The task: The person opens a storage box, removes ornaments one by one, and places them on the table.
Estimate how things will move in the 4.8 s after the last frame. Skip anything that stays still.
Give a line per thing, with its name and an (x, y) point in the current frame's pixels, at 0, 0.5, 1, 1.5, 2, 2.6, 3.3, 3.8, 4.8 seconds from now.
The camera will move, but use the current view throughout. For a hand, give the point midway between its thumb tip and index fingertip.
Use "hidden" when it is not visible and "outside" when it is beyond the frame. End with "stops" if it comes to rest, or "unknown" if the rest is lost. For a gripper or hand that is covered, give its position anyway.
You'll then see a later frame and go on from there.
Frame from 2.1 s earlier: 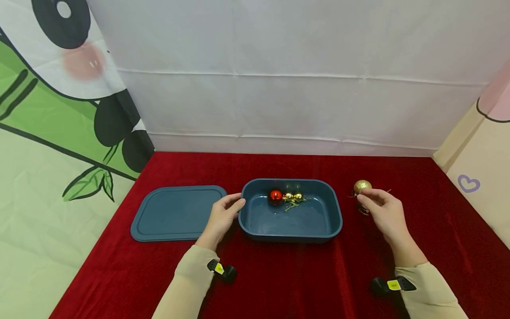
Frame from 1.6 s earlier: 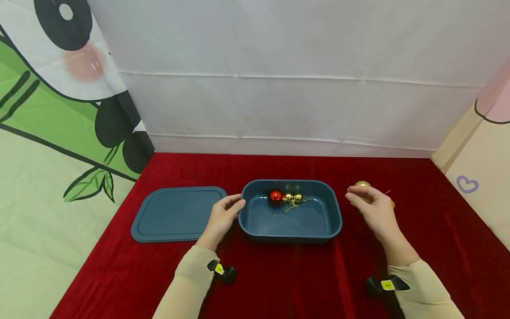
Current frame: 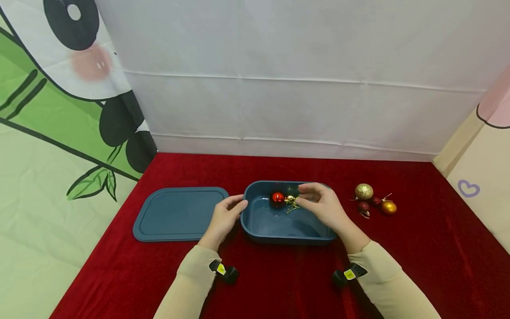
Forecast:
shiny red ball ornament: (277, 199) (277, 199) (277, 199) (277, 199) (275, 201) (278, 204) (280, 199) (283, 196) (298, 194)
right hand: (290, 194) (279, 192) (272, 191) (269, 193) (266, 198) (266, 202) (268, 197) (271, 194) (287, 191)

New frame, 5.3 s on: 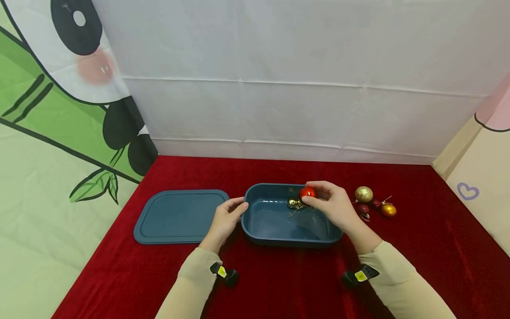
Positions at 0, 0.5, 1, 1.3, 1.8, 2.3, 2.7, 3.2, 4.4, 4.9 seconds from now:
shiny red ball ornament: (308, 194) (321, 193) (339, 193) (347, 195) (364, 200) (377, 205) (384, 207) (385, 210) (380, 215) (377, 218)
right hand: (297, 191) (311, 189) (328, 189) (336, 191) (352, 197) (366, 201) (372, 202) stops

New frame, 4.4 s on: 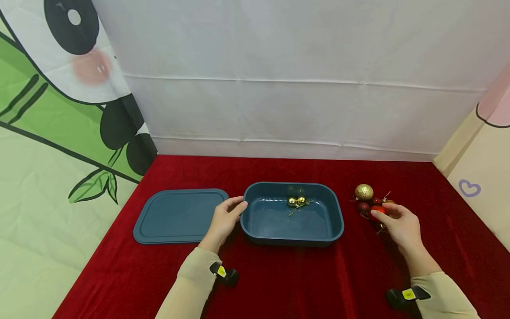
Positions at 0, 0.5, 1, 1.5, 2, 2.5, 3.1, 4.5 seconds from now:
right hand: (369, 206) (369, 203) (362, 198) (350, 196) (336, 194) (325, 191) (312, 189) (286, 189)

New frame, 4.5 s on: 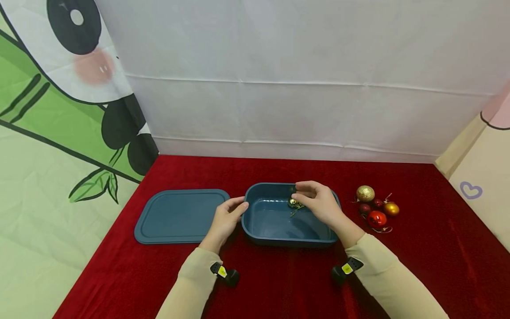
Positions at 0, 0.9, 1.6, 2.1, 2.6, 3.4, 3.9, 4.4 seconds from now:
small gold ball ornament: (292, 202) (292, 202) (289, 210) (288, 213) (288, 209) (295, 202) (302, 199) (310, 197)
right hand: (287, 190) (282, 198) (279, 208) (279, 212) (280, 209) (287, 202) (294, 199) (302, 197)

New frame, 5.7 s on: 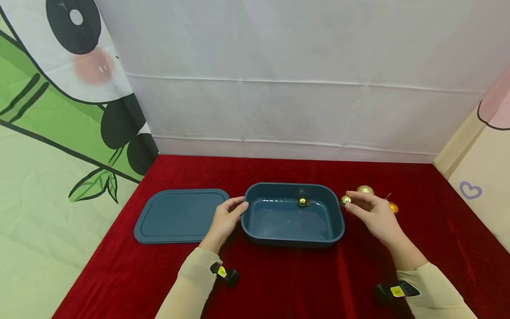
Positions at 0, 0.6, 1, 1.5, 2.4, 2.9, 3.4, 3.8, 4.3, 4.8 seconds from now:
small gold ball ornament: (346, 200) (363, 207) (376, 207) (388, 210) (396, 218) (393, 225) stops
right hand: (338, 199) (356, 205) (366, 205) (377, 208) (385, 216) (387, 216) (378, 207) (366, 201) (351, 196) (330, 192)

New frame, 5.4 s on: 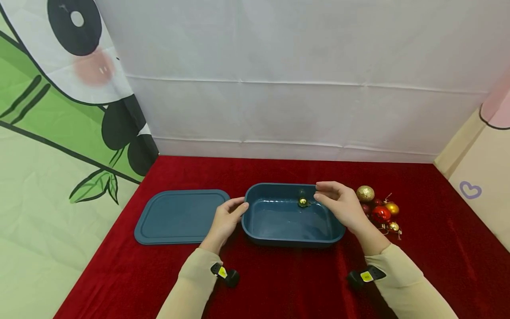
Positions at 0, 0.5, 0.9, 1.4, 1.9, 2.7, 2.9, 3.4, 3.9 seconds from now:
small gold ball ornament: (303, 203) (303, 203) (303, 203) (302, 203) (301, 208) (300, 202) (301, 201) (307, 198) (319, 197)
right hand: (307, 190) (295, 193) (292, 197) (293, 199) (291, 207) (292, 201) (293, 199) (299, 197) (311, 196)

